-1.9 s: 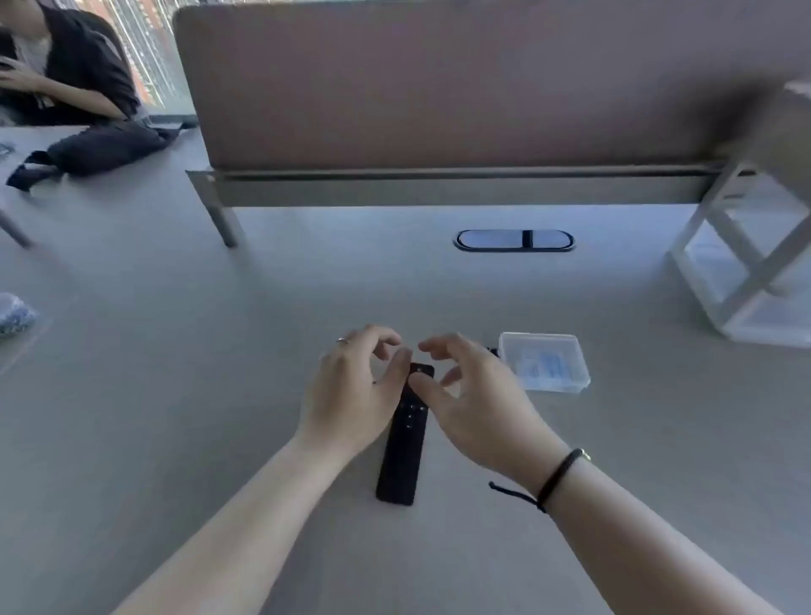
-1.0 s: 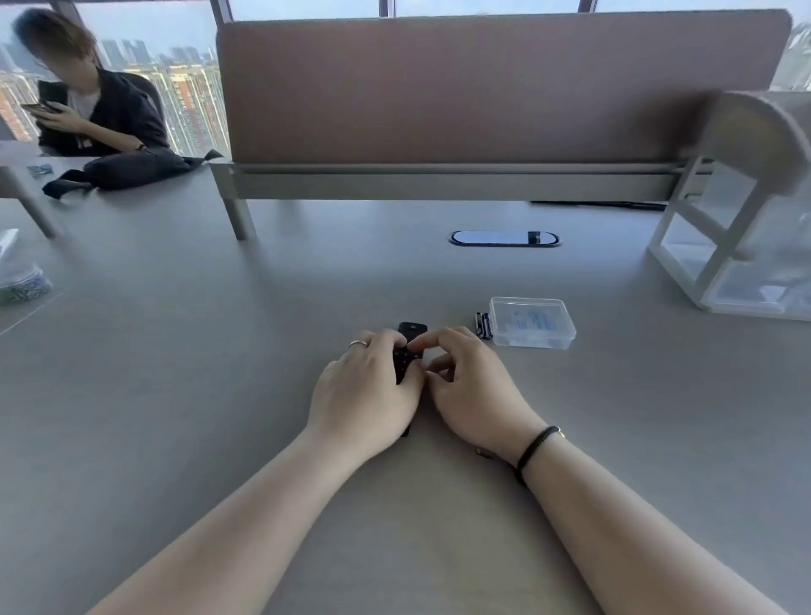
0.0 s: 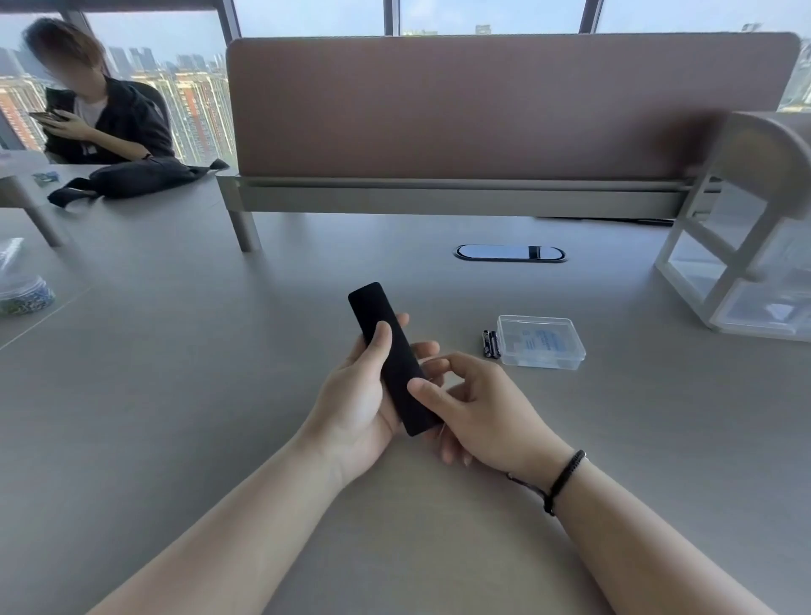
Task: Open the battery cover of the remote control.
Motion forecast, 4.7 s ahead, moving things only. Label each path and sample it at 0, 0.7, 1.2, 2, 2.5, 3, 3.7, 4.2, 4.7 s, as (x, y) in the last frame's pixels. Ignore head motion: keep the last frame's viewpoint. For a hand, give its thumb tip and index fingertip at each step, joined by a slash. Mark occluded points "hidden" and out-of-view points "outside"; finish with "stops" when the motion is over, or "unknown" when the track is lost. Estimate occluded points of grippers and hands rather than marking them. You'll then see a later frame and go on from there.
black remote control: (394, 359) (391, 335) (409, 344) (420, 336) (407, 333) (409, 342) (404, 328) (423, 341) (432, 350)
black battery cover: (416, 406) (401, 391) (413, 398) (425, 395) (417, 392) (416, 397) (417, 388) (430, 396) (441, 405)
left hand: (390, 322)/(414, 318) (397, 336)/(413, 362) (418, 348)/(433, 368) (411, 330)/(470, 359) (401, 323)/(462, 370) (410, 333)/(450, 375) (410, 326)/(445, 359) (434, 333)/(449, 394) (447, 350)/(464, 393)
right hand: (413, 377)/(419, 383) (427, 361)/(421, 354) (419, 362)/(413, 364) (423, 354)/(436, 424) (417, 354)/(424, 435) (417, 357)/(430, 428) (418, 351)/(413, 423) (439, 334)/(425, 376) (441, 342)/(397, 373)

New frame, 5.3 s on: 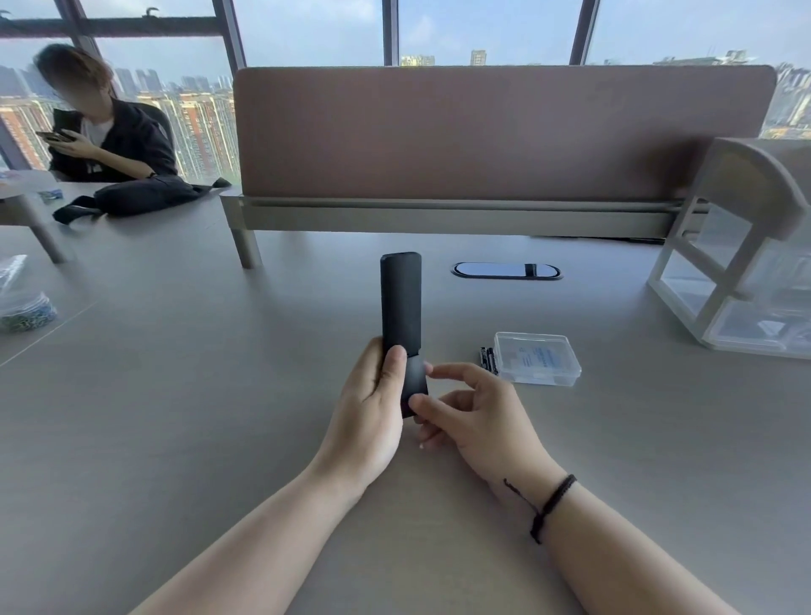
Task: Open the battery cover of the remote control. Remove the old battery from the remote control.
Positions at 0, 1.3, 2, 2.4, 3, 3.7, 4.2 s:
black remote control: (403, 334) (406, 350) (423, 359) stops
black battery cover: (414, 385) hidden hidden (366, 395) (366, 395) (366, 395) hidden
left hand: (396, 343)/(419, 358) (404, 361)/(430, 366) (407, 351)/(444, 381) (424, 355)/(434, 401) (424, 364)/(433, 409) (424, 369)/(437, 405) (423, 366)/(437, 398)
right hand: (414, 399)/(424, 374) (419, 412)/(419, 384) (416, 417)/(413, 385) (418, 407)/(412, 400) (414, 409)/(421, 403) (414, 414)/(418, 416) (411, 413)/(424, 397)

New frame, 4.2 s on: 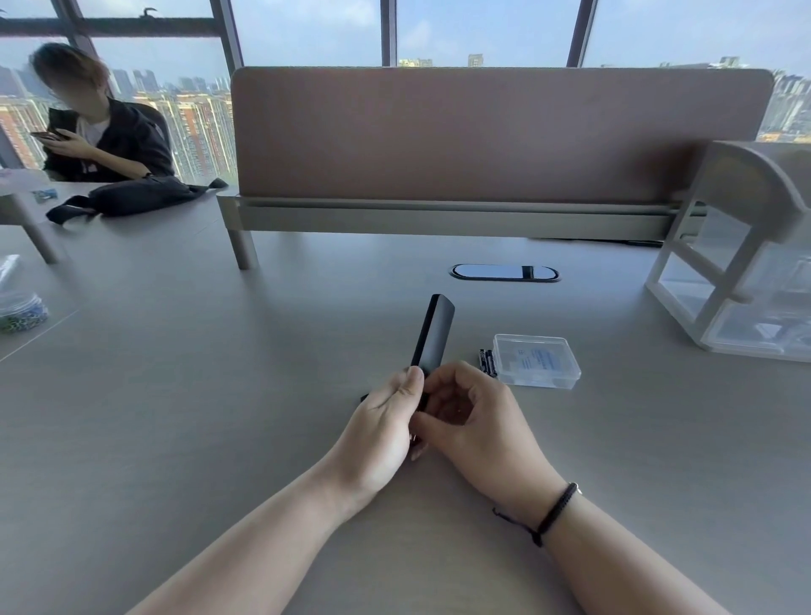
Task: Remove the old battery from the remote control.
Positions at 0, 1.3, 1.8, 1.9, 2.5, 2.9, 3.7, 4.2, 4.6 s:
black remote control: (427, 361) (393, 351) (392, 344) (395, 342) (411, 338) (424, 352) (391, 355) (395, 361) (401, 370)
black and gold battery: hidden (407, 390) (420, 384) (418, 384) (417, 387) (414, 393) (393, 398) (395, 405) (397, 411)
left hand: (422, 368)/(436, 401) (392, 351)/(418, 346) (418, 373)/(422, 357) (416, 373)/(418, 348) (412, 360)/(430, 349) (409, 346)/(457, 377) (380, 343)/(425, 356) (389, 345)/(425, 364) (396, 352)/(432, 375)
right hand: (410, 416)/(423, 400) (438, 378)/(441, 381) (439, 388)/(429, 384) (437, 393)/(427, 383) (430, 400)/(432, 377) (431, 414)/(416, 398) (405, 418)/(401, 414) (406, 419)/(402, 420) (403, 423)/(403, 432)

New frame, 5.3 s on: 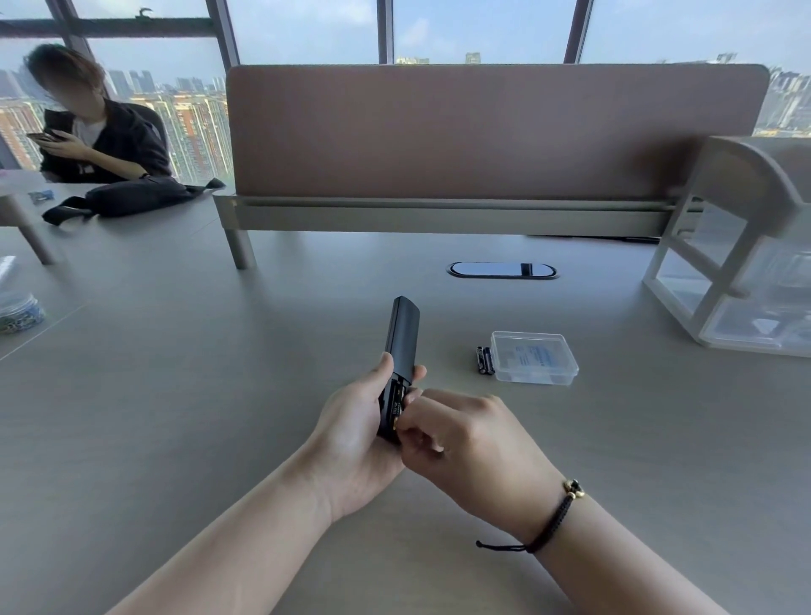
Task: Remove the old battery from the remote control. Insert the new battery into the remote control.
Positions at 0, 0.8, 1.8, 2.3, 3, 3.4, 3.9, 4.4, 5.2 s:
black remote control: (398, 369) (382, 361) (369, 348) (378, 355) (378, 354) (378, 354) (378, 354) (393, 355) (381, 342)
black and gold battery: (397, 408) (393, 395) (460, 418) stops
black and purple battery: (480, 360) (480, 360) (480, 360) (480, 360) hidden hidden hidden (429, 388) (426, 371)
left hand: (394, 355)/(434, 374) (400, 354)/(412, 364) (389, 341)/(400, 364) (376, 337)/(410, 370) (377, 335)/(410, 371) (375, 334)/(409, 371) (371, 334)/(409, 370) (382, 336)/(432, 370) (364, 322)/(422, 359)
right hand: (420, 424)/(419, 435) (412, 422)/(401, 422) (461, 391)/(451, 385) (452, 388)/(448, 384) (478, 383)/(474, 375) (471, 383)/(468, 375) (475, 380)/(470, 382) (446, 365)/(441, 370) (434, 385)/(419, 341)

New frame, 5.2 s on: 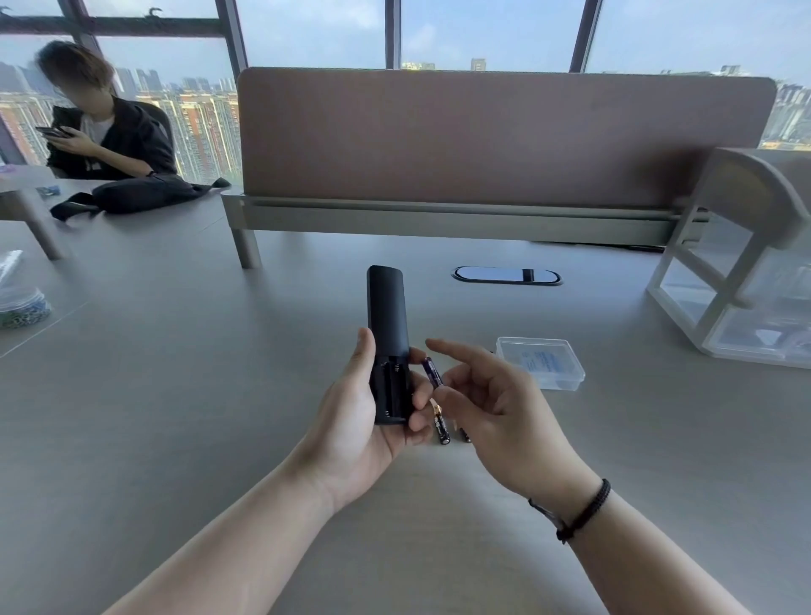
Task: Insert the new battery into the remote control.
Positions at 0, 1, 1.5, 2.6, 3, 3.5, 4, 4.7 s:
black remote control: (389, 345) (406, 355) (403, 354) (383, 353) (385, 353) (388, 353) (385, 352) (393, 350)
black and purple battery: (433, 375) (415, 393) (398, 403) (380, 392) (382, 395) (384, 394) (382, 393) (392, 396)
black and purple battery: (491, 359) (491, 359) (491, 359) (490, 356) (477, 376) (477, 387) (446, 365) (422, 395)
left hand: (372, 325)/(429, 363) (391, 338)/(450, 382) (380, 343)/(438, 369) (368, 332)/(409, 365) (371, 334)/(413, 369) (376, 332)/(415, 370) (369, 334)/(416, 366) (377, 333)/(431, 369)
right hand: (440, 389)/(427, 345) (402, 413)/(420, 391) (388, 432)/(392, 377) (471, 389)/(487, 384) (486, 378)/(498, 400) (474, 378)/(473, 381) (453, 374)/(446, 371) (413, 413)/(413, 386)

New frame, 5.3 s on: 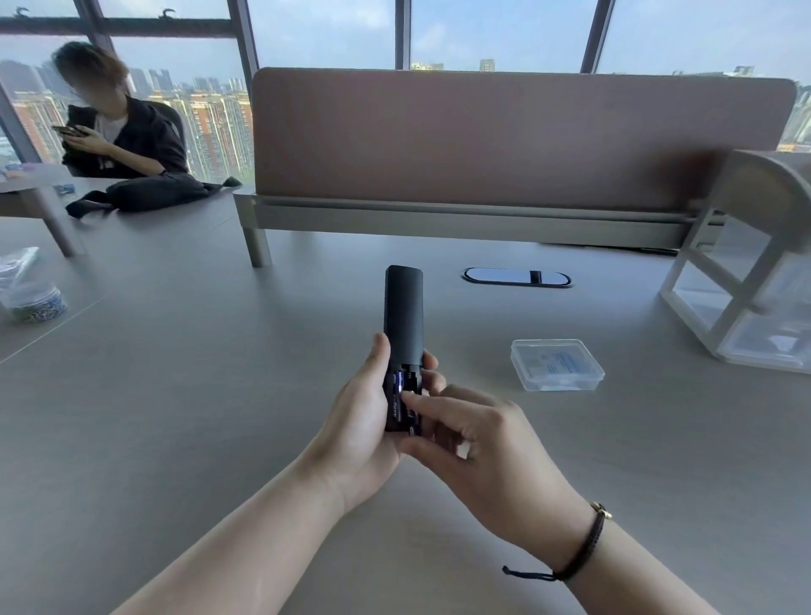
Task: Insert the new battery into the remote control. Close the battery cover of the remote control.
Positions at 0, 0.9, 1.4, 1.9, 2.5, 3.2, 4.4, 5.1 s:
black remote control: (404, 350) (430, 368) (334, 328) (311, 319) (334, 318) (393, 333) (396, 339) (409, 325)
black battery cover: hidden (378, 397) (378, 397) (352, 429) (373, 477) (431, 390) (429, 397) (441, 387)
black and purple battery: (397, 397) (413, 416) (338, 363) (322, 358) (357, 353) (403, 364) hidden hidden
black and purple battery: (413, 401) (428, 414) (350, 360) (334, 354) (367, 348) (413, 357) hidden hidden
left hand: (388, 331)/(439, 369) (413, 347)/(461, 393) (321, 311)/(366, 334) (298, 307)/(343, 326) (322, 307)/(371, 315) (380, 329)/(432, 329) (381, 328)/(442, 334) (405, 333)/(444, 332)
right hand: (402, 437)/(397, 403) (414, 433)/(484, 423) (416, 415)/(434, 414) (355, 489)/(374, 468) (379, 473)/(381, 438) (424, 406)/(432, 380) (413, 410)/(427, 373) (426, 390)/(446, 377)

